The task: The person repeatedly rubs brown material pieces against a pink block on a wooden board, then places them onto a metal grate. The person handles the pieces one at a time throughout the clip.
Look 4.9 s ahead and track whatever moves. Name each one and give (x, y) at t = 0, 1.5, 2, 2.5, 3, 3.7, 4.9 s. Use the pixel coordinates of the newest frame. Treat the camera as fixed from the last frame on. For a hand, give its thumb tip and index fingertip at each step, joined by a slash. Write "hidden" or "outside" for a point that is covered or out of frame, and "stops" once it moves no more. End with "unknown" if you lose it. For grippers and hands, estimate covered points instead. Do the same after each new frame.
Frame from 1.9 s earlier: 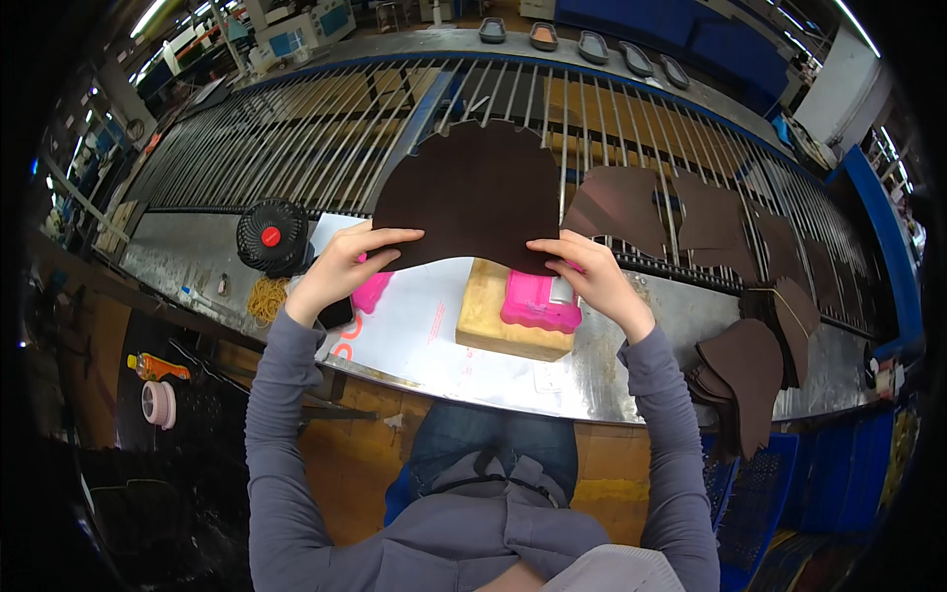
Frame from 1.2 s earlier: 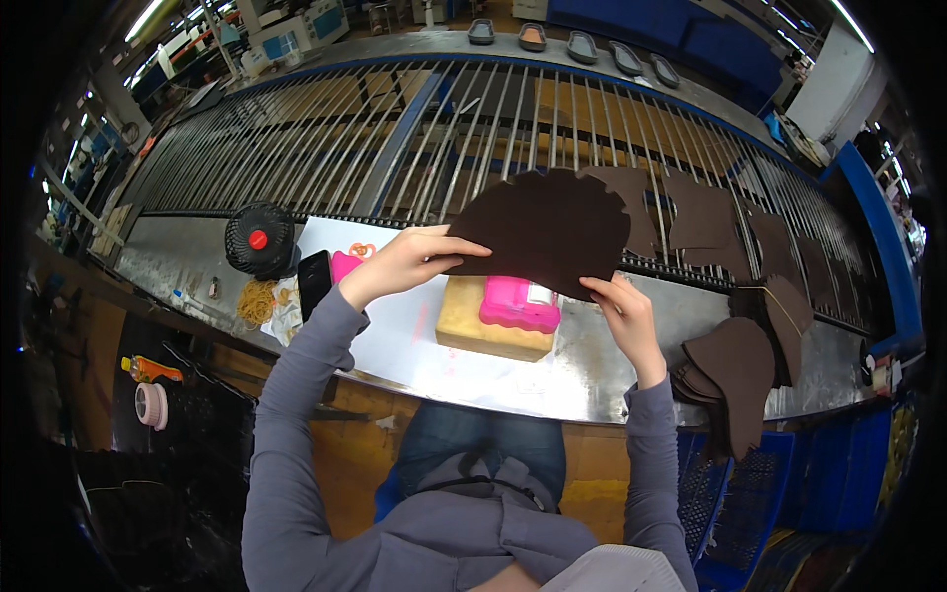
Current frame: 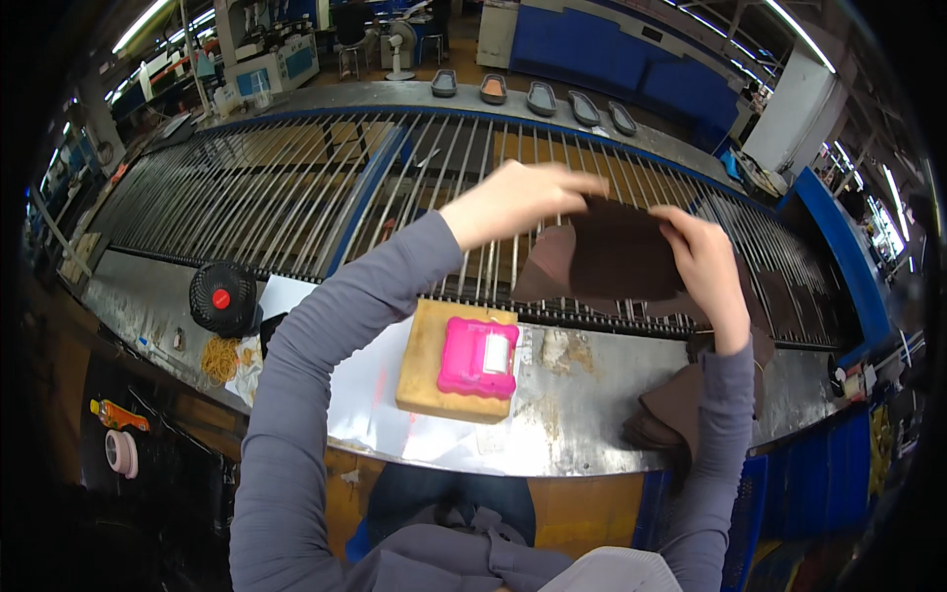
brown scalloped material piece: (621, 252) (592, 237) stops
brown scalloped material piece: (681, 403) (687, 412) (692, 410) (713, 398) (446, 255) (412, 277) (604, 321)
left hand: (552, 206)/(581, 208) (329, 347)/(335, 333) (384, 388)/(388, 369) (426, 395)/(424, 359) (379, 358)/(396, 339) (348, 329)/(366, 315) (521, 344)/(551, 341)
right hand: (666, 229)/(657, 208) (712, 441)/(729, 435) (716, 454)/(733, 444) (753, 424)/(762, 404) (565, 342)/(538, 321) (491, 337)/(468, 319) (652, 374)/(639, 360)

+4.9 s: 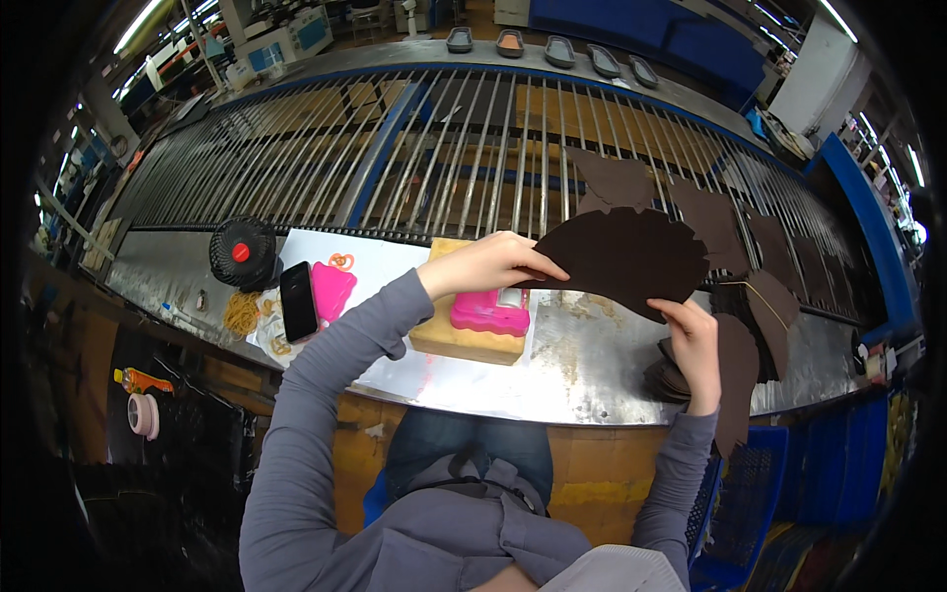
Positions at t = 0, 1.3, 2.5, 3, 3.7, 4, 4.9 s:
brown scalloped material piece: (621, 259) (527, 264) (624, 244) (616, 179) (623, 171) (616, 188) (641, 198)
left hand: (535, 280)/(566, 275) (456, 281)/(481, 272) (543, 269)/(591, 231) (523, 217)/(574, 180) (319, 207)/(319, 182) (277, 278)/(273, 263) (320, 285)/(319, 265)
right hand: (671, 315)/(657, 299) (590, 291)/(581, 279) (685, 356)/(695, 299) (689, 201)/(673, 186) (635, 198)/(643, 184) (631, 223)/(637, 211) (727, 414)/(744, 413)

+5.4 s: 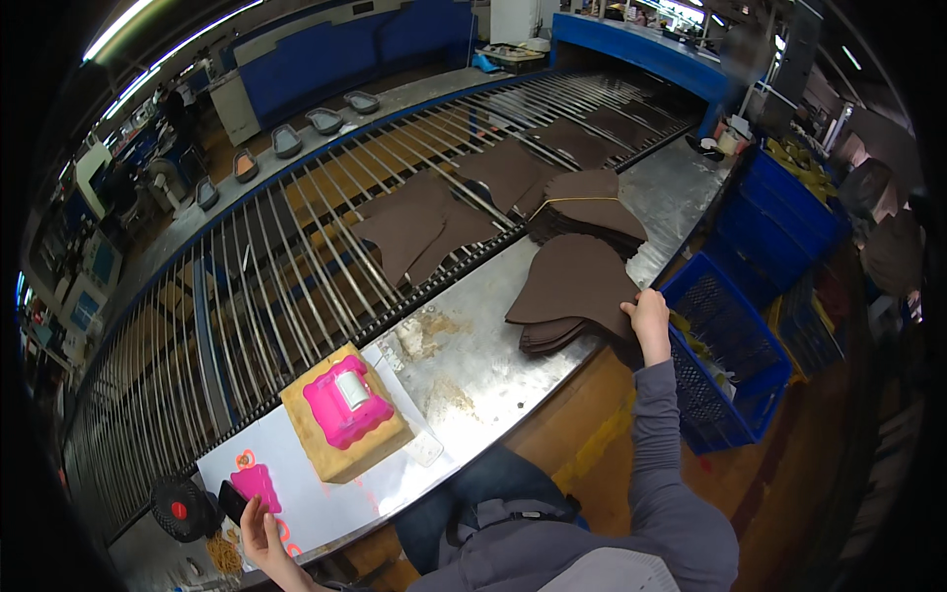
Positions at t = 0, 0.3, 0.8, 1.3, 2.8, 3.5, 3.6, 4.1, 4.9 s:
brown scalloped material piece: (574, 284) (568, 284) (418, 279) (217, 390) (357, 341) (391, 252) (348, 256) (322, 250) (330, 280)
left hand: (266, 512)/(253, 495) (269, 513)/(255, 494) (282, 487)/(273, 464) (244, 455)/(238, 431) (326, 411)/(333, 389) (358, 304)/(367, 280) (325, 285)/(329, 257) (305, 281)/(301, 265) (265, 343)/(269, 331)
right hand: (619, 307)/(636, 297) (620, 307)/(628, 297) (567, 289)/(551, 256) (357, 367)/(320, 364) (438, 349)/(421, 342) (515, 200)/(477, 200) (461, 176)/(420, 178) (572, 286)/(562, 273) (631, 318)/(647, 308)

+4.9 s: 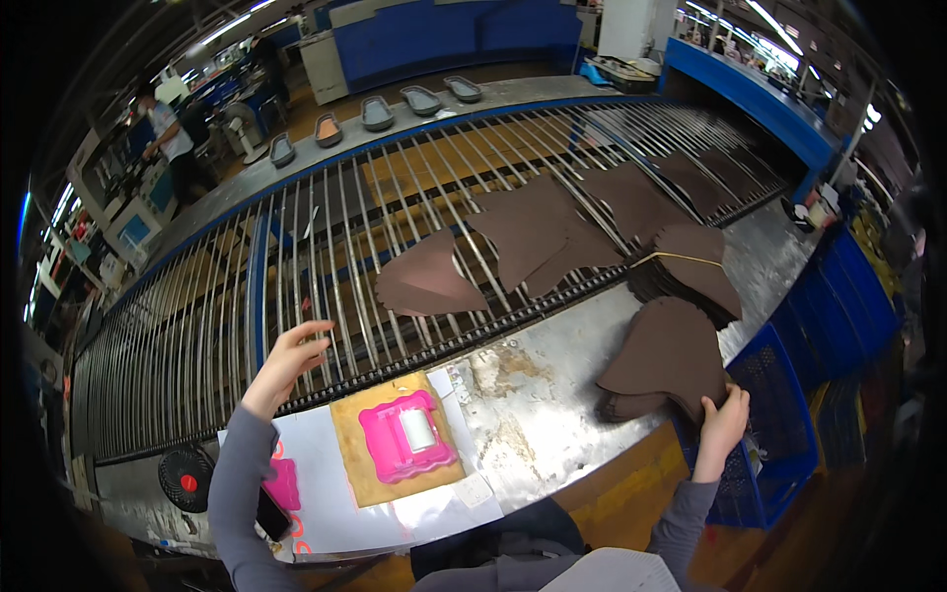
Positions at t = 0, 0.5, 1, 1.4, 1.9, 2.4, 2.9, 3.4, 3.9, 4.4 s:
brown scalloped material piece: (669, 355) (556, 291) (304, 393) (292, 405) (343, 398) (473, 391) (537, 340) (428, 278) (444, 297) (444, 297)
left hand: (325, 343)/(332, 327) (363, 479)/(370, 450) (291, 469)/(290, 445) (277, 473)/(277, 451) (313, 458)/(320, 439) (388, 429)/(415, 412) (465, 389)/(486, 369) (400, 313)/(403, 296) (364, 335)/(371, 327) (330, 454)/(333, 433)
right hand: (709, 398)/(726, 391) (678, 399)/(673, 359) (432, 410)/(408, 396) (406, 412)/(387, 408) (459, 403)/(440, 400) (527, 404)/(521, 399) (632, 362)/(628, 357) (500, 282)/(496, 276) (558, 323)/(555, 312) (710, 396)/(731, 381)

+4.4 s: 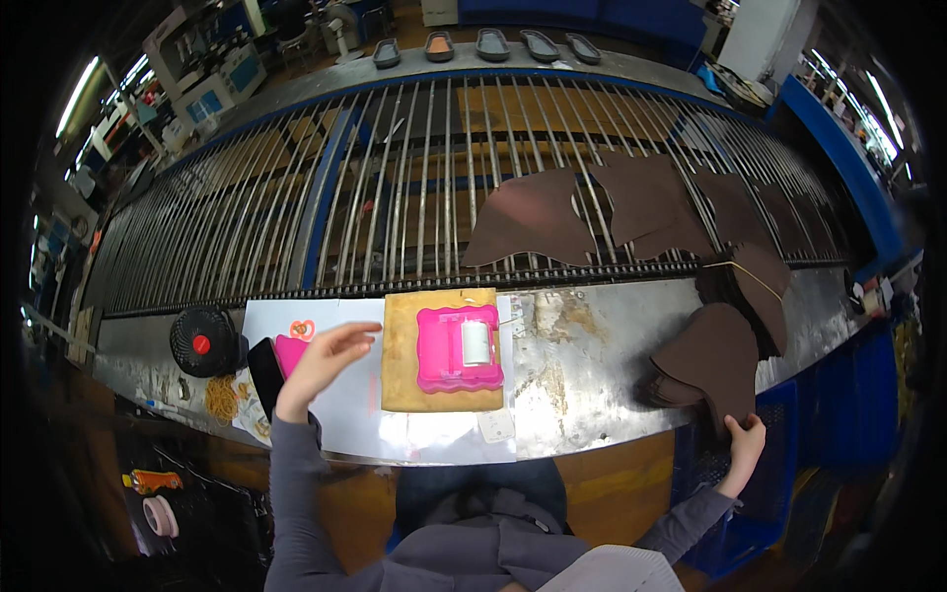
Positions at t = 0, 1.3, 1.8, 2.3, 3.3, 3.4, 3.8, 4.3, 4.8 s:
brown scalloped material piece: (713, 357) (711, 286) (383, 272) (358, 284) (517, 297) (536, 299) (619, 316) (643, 316) (551, 151)
left hand: (370, 346)/(379, 326) (391, 397)/(400, 375) (336, 363)/(346, 327) (309, 361)/(321, 329) (427, 338)/(464, 316) (443, 336)/(482, 316) (525, 343)/(570, 325) (569, 266)/(609, 271) (316, 263)/(323, 244)
right hand: (730, 421)/(752, 415) (758, 387)/(768, 351) (506, 326)/(484, 314) (464, 326)/(443, 320) (565, 343)/(553, 335) (577, 347)/(566, 339) (655, 372)/(647, 364) (713, 297)/(709, 264) (588, 169)/(585, 157)

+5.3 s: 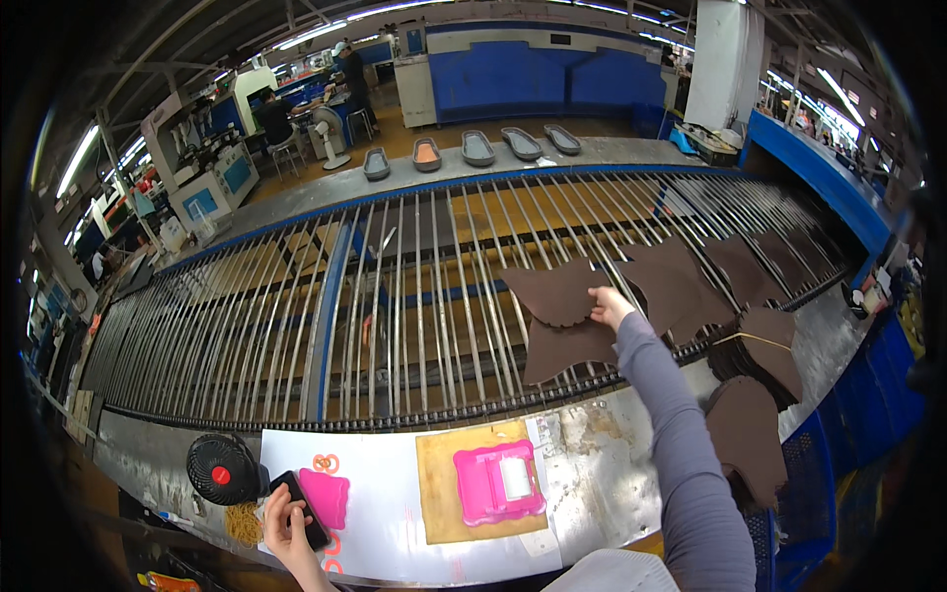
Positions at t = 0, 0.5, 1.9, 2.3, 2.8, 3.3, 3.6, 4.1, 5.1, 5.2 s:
brown scalloped material piece: (746, 426) (737, 426) (398, 448) (384, 450) (449, 455) (578, 454) (647, 452) (617, 325) (569, 310) (571, 311)
left hand: (291, 509)/(283, 494) (304, 515)/(296, 494) (350, 502)/(359, 485) (337, 505)/(348, 489) (392, 492)/(409, 476) (481, 470)/(514, 458) (544, 458)/(584, 450) (455, 345)/(464, 311) (330, 530)/(322, 511) (332, 530)/(325, 512)
right hand: (588, 287)/(590, 288) (759, 437)/(772, 421) (515, 461)/(477, 449) (488, 464)/(454, 456) (545, 456)/(520, 450) (611, 452)/(604, 441) (694, 437)/(684, 430) (666, 307)/(655, 270) (593, 318)/(604, 310) (598, 321)/(606, 311)

